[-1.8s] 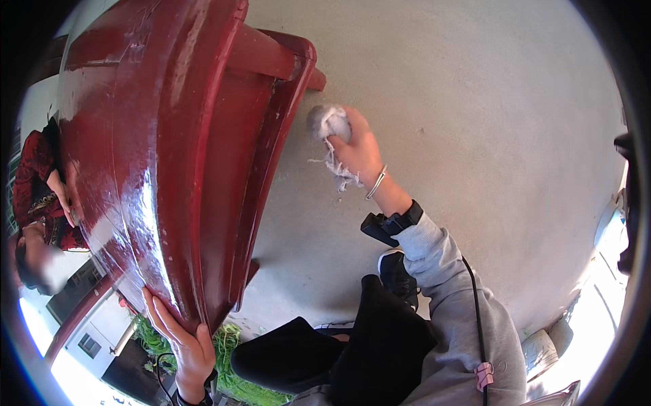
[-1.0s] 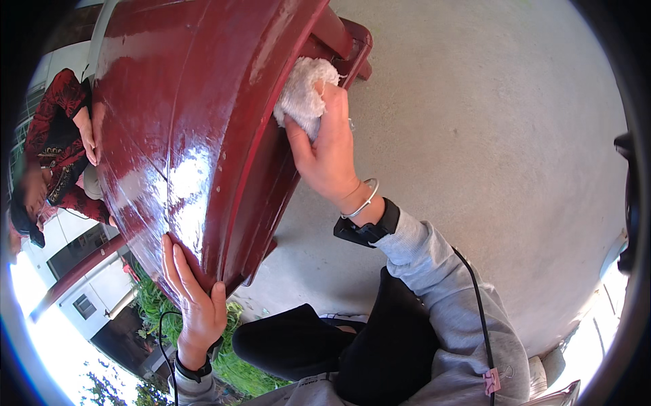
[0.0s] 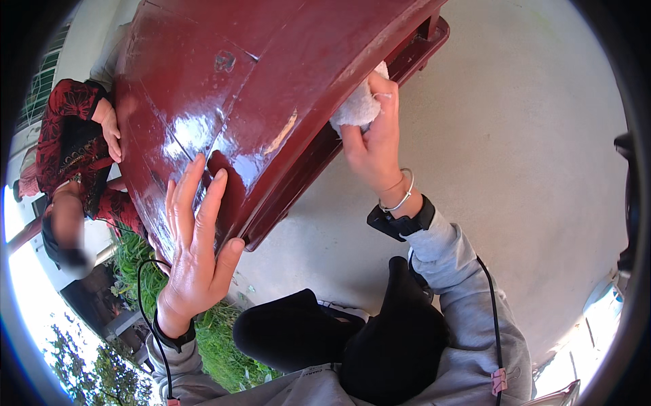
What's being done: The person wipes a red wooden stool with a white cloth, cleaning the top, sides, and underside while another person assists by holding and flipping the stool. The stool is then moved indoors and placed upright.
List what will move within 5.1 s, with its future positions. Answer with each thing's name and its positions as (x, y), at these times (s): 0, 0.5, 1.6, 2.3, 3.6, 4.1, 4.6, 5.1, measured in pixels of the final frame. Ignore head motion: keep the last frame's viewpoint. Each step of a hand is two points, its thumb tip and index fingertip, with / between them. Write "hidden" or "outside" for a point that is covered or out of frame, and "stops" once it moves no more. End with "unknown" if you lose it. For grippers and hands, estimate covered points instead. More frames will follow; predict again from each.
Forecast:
white cloth: (358, 105) (257, 237) (291, 221) (263, 250) (303, 218) (263, 289) (251, 245) (240, 240)
left hand: (230, 238)/(216, 177) (198, 297)/(182, 268) (268, 292)/(271, 285) (270, 279)/(276, 272) (281, 282)/(288, 276) (259, 284)/(257, 265) (257, 252)/(250, 247) (260, 248)/(228, 243)
right hand: (347, 116)/(356, 81) (277, 221)/(261, 227) (297, 209)/(275, 205) (269, 236)/(247, 235) (309, 204)/(284, 196) (263, 292)/(256, 278) (163, 243)/(171, 239) (159, 233)/(170, 231)

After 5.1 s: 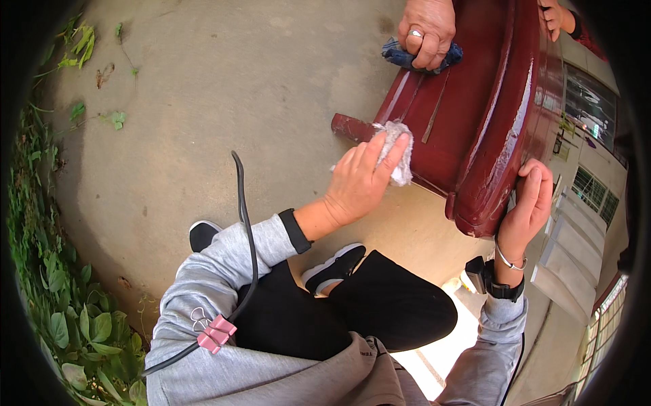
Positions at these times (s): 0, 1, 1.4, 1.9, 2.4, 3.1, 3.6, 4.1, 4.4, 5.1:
white cloth: (397, 150) (374, 138) (388, 137) (389, 138) (385, 139) (353, 163) (343, 118) (347, 134) (414, 79) (482, 4)
left hand: (388, 179)/(417, 151) (361, 135)/(378, 126) (369, 141)/(397, 131) (372, 113)/(384, 115) (366, 157)/(390, 146) (345, 149)/(357, 140) (346, 127)/(338, 119) (344, 154)/(350, 130) (401, 86)/(411, 60) (485, 25)/(486, 7)
right hand: (536, 171)/(521, 171) (531, 173)/(518, 174) (531, 174)/(518, 174) (530, 174)/(517, 175) (530, 182)/(517, 183) (536, 182)/(521, 184) (537, 183)/(522, 187) (535, 186)/(520, 188) (518, 188)/(508, 192) (506, 191)/(502, 196)

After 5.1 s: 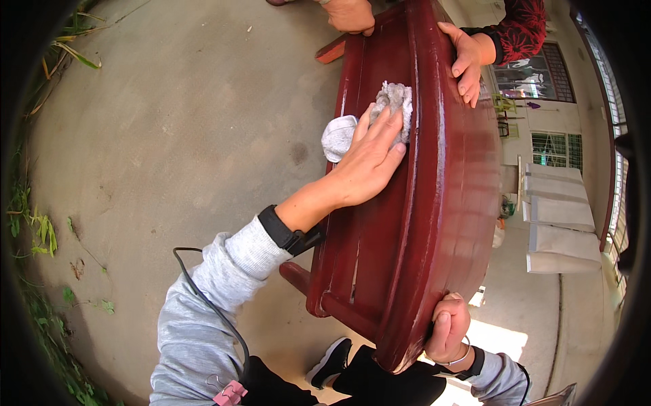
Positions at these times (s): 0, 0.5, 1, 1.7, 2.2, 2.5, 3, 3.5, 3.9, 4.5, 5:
white cloth: (390, 107) (349, 121) (386, 383) (456, 269) (430, 281) (445, 253) (441, 234) (468, 247) (449, 245) (444, 114) (473, 196)
left hand: (396, 140)/(395, 104) (341, 153)/(350, 126) (383, 397)/(385, 367) (468, 287)/(486, 261) (462, 299)/(485, 261) (464, 300)/(485, 266) (467, 301)/(486, 272) (464, 307)/(483, 276) (459, 318)/(474, 285) (452, 319)/(464, 295) (456, 312)/(468, 279)
right hand: (439, 312)/(437, 314) (431, 303)/(431, 307) (444, 349)/(438, 341) (460, 271)/(459, 260) (427, 288)/(433, 276) (442, 262)/(447, 258) (439, 239)/(439, 236) (466, 254)/(468, 249) (447, 255)/(449, 251) (440, 124)/(441, 114) (485, 188)/(487, 173)

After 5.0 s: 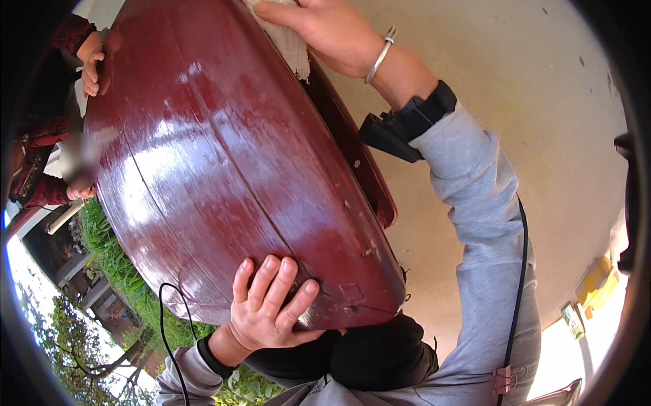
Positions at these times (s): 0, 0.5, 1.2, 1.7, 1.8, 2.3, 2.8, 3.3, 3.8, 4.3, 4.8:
white cloth: (286, 39) (416, 240) (346, 242) (353, 232) (353, 219) outside outside outside outside (265, 8) outside
left hand: (327, 327)/(313, 280) (316, 305)/(311, 259) (321, 343)/(283, 293) (299, 286)/(228, 242) (302, 285)/(237, 243) (320, 292)/(263, 256) (322, 288)/(263, 253) (324, 297)/(263, 257) (318, 296)/(258, 258) (330, 317)/(264, 278) (315, 302)/(244, 257)
right hand: (258, 10)/outside (416, 249)/(396, 233) (367, 244)/(333, 239) (375, 240)/(337, 240) (384, 218)/(357, 225) outside/(207, 5) outside outside outside (260, 4)/outside outside

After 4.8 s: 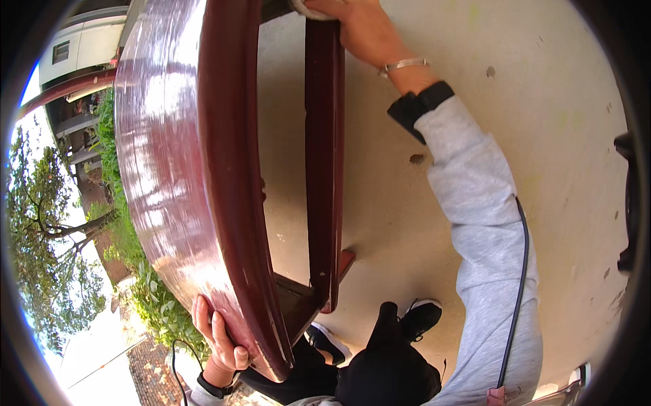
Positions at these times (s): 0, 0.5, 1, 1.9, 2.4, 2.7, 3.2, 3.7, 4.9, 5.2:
white cloth: (310, 9) (321, 261) (263, 249) (310, 378) hidden hidden hidden hidden hidden hidden
left hand: (241, 353)/(210, 310) (242, 343)/(217, 297) (243, 344)/(211, 324) (236, 394)/(232, 394) outside outside unknown
right hand: (347, 16)/outside (340, 286)/(322, 282) (320, 290)/(249, 230) (307, 377)/(306, 357) unknown

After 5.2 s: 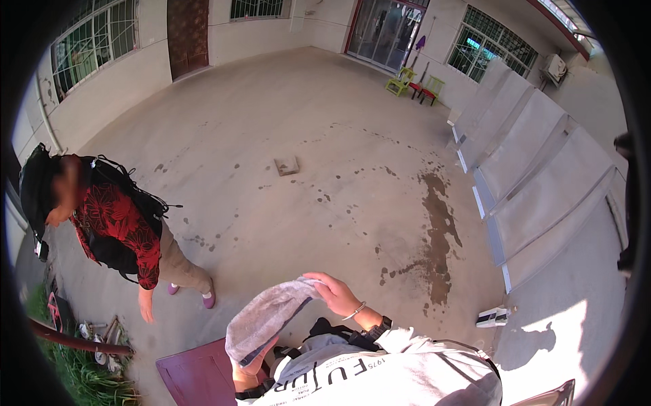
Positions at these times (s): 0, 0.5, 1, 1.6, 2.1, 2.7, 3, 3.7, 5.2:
white cloth: (267, 317) (276, 309) (255, 352) (236, 360) (222, 310) (223, 215) (195, 187) (177, 146) (178, 98)
left hand: (241, 330)/(252, 315) (248, 318)/(265, 305) (252, 343)/(247, 336) (215, 358)/(219, 343) (218, 319)/(224, 305) (191, 223)/(197, 221) (168, 200)/(173, 199) (165, 133)/(171, 136) (168, 88)/(172, 88)
right hand: (316, 285)/(307, 277) (288, 297)/(267, 280) (290, 288)/(283, 291) (285, 291)/(279, 294) (250, 300)/(241, 295) (252, 194)/(248, 197) (223, 163)/(218, 166) (197, 139)/(196, 141) (188, 90)/(189, 93)

